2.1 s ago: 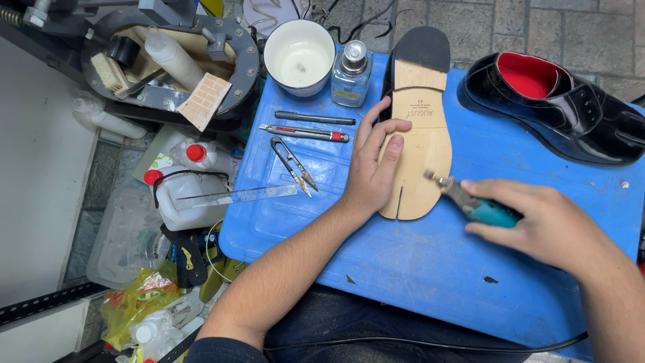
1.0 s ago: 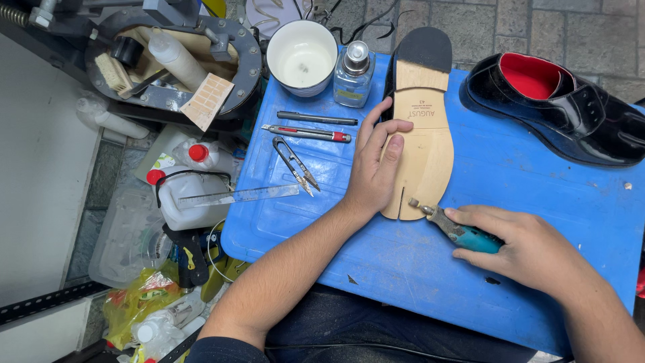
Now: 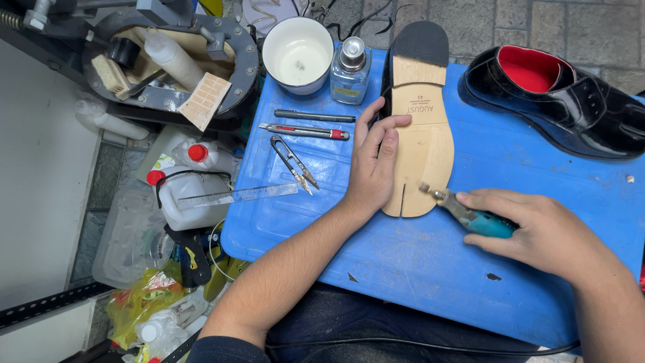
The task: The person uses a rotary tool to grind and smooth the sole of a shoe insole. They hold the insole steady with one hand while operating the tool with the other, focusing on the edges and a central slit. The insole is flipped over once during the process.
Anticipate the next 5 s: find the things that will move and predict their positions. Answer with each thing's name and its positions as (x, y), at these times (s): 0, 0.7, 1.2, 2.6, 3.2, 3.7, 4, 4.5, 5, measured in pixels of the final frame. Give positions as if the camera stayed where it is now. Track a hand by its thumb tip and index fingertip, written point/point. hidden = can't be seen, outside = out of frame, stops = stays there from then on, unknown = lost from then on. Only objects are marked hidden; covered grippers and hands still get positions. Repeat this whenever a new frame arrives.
black shoe with tan split-toe sole: (420, 120) (420, 121) (418, 120) (444, 131) (466, 144) (462, 146) stops
teal rotary tool: (492, 225) (491, 225) (504, 214) (585, 213) (589, 251) (591, 253) (579, 253) stops
left hand: (391, 133)/(405, 123) (393, 132)/(406, 123) (390, 133)/(404, 121) (413, 197)/(484, 117) (468, 215)/(501, 106) (453, 221)/(510, 107) (452, 222)/(504, 112) (450, 226)/(502, 115) (453, 229)/(503, 116)
right hand: (463, 243)/(457, 198) (462, 246)/(451, 199) (476, 226)/(481, 183) (575, 207)/(589, 160) (556, 266)/(557, 208) (550, 261)/(562, 208) (538, 261)/(548, 211) (543, 254)/(552, 203) (537, 258)/(545, 207)

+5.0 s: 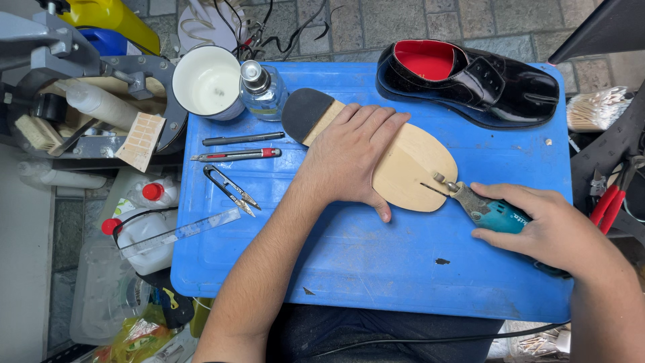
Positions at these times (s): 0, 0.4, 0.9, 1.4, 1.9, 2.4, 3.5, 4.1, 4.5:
black shoe with tan split-toe sole: (370, 149) (370, 149) (369, 151) (368, 151) (364, 149) (351, 166) (355, 177) stops
teal rotary tool: (507, 222) (501, 223) (498, 223) (504, 224) (493, 216) (463, 222) (449, 220) stops
left hand: (384, 228)/(402, 113) (383, 227)/(401, 112) (382, 227)/(400, 114) (382, 227)/(400, 115) (393, 197)/(375, 95) (382, 211)/(348, 124) (390, 210)/(347, 130) stops
right hand: (472, 239)/(471, 187) (468, 238)/(463, 185) (469, 241)/(467, 193) (469, 237)/(468, 187) (469, 216)/(479, 171) (443, 210)/(447, 173) (424, 207)/(436, 171) stops

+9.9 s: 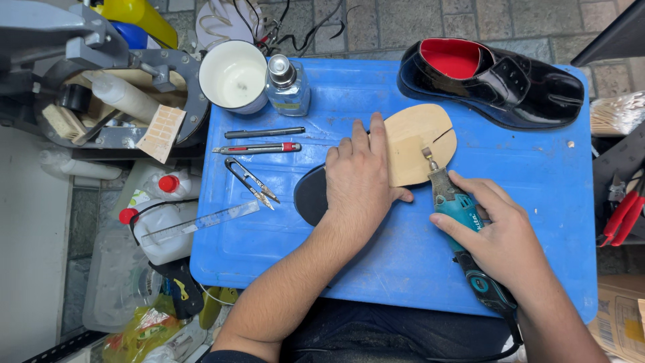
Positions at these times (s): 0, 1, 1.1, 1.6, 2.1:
teal rotary tool: (462, 226) (466, 232) (458, 236) (467, 226) (473, 217)
left hand: (409, 204)/(372, 115) (408, 204)/(367, 112) (409, 203)/(368, 110) (413, 201)/(363, 108) (400, 202)/(341, 115)
right hand: (436, 221)/(452, 175) (439, 224)/(458, 181) (434, 229)/(450, 182) (442, 218)/(461, 176) (454, 206)/(462, 169)

